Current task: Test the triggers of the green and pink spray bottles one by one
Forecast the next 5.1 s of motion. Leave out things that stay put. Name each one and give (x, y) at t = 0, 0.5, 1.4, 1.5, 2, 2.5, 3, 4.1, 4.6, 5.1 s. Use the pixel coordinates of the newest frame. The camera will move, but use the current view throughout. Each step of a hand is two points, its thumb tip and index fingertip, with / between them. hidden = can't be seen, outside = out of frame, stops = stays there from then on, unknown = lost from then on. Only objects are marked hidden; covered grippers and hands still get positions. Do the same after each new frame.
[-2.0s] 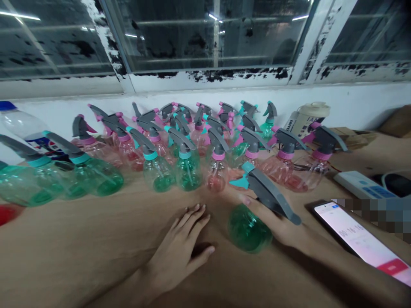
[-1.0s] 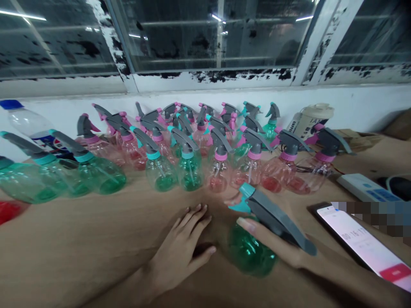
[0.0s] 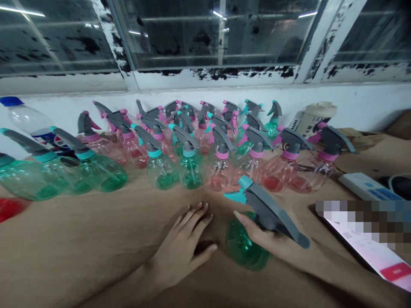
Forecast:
green spray bottle: (252, 229) (256, 233) (252, 235) (252, 241) (253, 240) (252, 240) (251, 243) (248, 241) (252, 238) (247, 239)
right hand: (238, 216)/(230, 196) (237, 215)/(241, 213) (236, 232)/(231, 201) (234, 238)/(230, 207) (234, 234)/(231, 211) (238, 227)/(229, 213) (232, 226)/(232, 220) (236, 226)/(231, 206) (239, 219)/(235, 210) (240, 223)/(232, 207)

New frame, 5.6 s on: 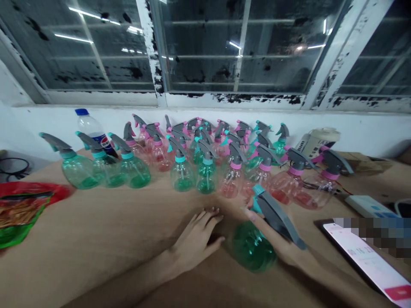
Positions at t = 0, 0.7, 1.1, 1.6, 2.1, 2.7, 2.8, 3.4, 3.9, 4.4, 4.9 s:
green spray bottle: (258, 234) (254, 244) (216, 243) (156, 192) (154, 176) (155, 170) (156, 169) stops
green spray bottle: (182, 170) (182, 170) (182, 170) (182, 170) (181, 172) (183, 181) (183, 187) (193, 202) (192, 207) (188, 217) (207, 224)
left hand: (222, 238)/(224, 219) (240, 272)/(231, 221) (220, 271)/(213, 231) (156, 203)/(148, 186) (155, 184)/(146, 172) (157, 176)/(145, 166) (157, 176)/(146, 165) (157, 174)/(144, 164) (188, 210)/(181, 182) (198, 210)/(192, 178) (204, 248)/(201, 209)
right hand: (250, 214)/(249, 213) (238, 227)/(243, 214) (198, 245)/(208, 206) (184, 198)/(191, 181) (172, 165)/(187, 158) (171, 181)/(188, 168) (171, 187)/(190, 173) (182, 203)/(199, 194) (183, 226)/(202, 203) (204, 231)/(213, 208) (201, 226)/(211, 178)

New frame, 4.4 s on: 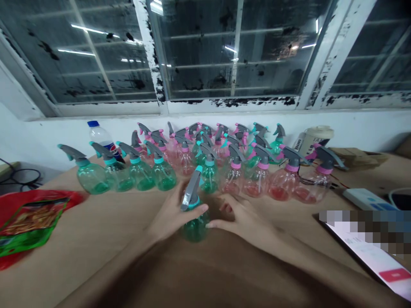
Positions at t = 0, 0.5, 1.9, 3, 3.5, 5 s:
green spray bottle: (195, 215) (212, 220) (244, 212) (245, 211) stops
left hand: (203, 207)/(196, 179) (211, 241)/(206, 207) (217, 232)/(222, 217) (217, 234)/(224, 221) stops
right hand: (210, 225)/(217, 205) (207, 220)/(213, 178) (242, 205)/(230, 190) (242, 204)/(234, 195) (244, 203)/(230, 187) (239, 203)/(232, 189)

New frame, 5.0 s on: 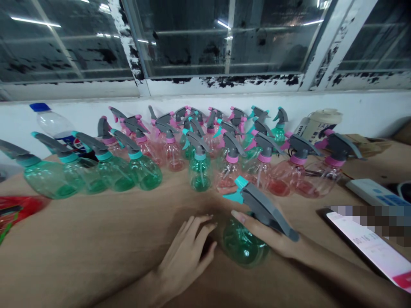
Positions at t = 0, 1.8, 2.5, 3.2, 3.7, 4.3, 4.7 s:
left hand: (210, 243)/(218, 227) (210, 238)/(216, 220) (210, 238)/(214, 220) (210, 238)/(215, 219) (209, 238)/(215, 220) (210, 239)/(214, 219) (219, 252)/(220, 225)

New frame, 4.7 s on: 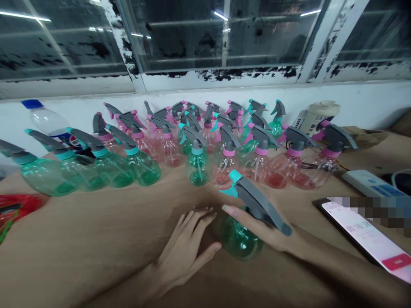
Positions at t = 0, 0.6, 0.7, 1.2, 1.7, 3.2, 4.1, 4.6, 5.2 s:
green spray bottle: (244, 222) (198, 219) (187, 216) (165, 178) (165, 168) (168, 163) stops
green spray bottle: (198, 162) (198, 162) (198, 162) (198, 162) (194, 165) (263, 250) (259, 223) (257, 216) (257, 213)
left hand: (216, 243)/(217, 218) (204, 241)/(192, 205) (193, 236)/(181, 205) (173, 191)/(157, 172) (171, 178)/(155, 161) (259, 287)/(244, 223) (194, 200)/(195, 191) (198, 204)/(200, 192) (198, 205)/(200, 193)
right hand: (229, 209)/(225, 197) (174, 214)/(186, 169) (161, 211)/(175, 163) (202, 172)/(206, 162) (190, 163)/(203, 149) (249, 235)/(246, 204) (240, 201)/(238, 189) (240, 198)/(239, 190) (245, 195)/(236, 183)

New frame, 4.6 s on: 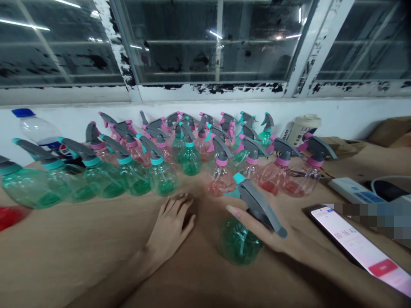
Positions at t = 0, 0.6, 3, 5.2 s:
green spray bottle: (245, 228) (245, 225) (255, 227) hidden
right hand: (232, 209)/(231, 200) (236, 206)/(228, 194) (241, 210)/(248, 218) unknown

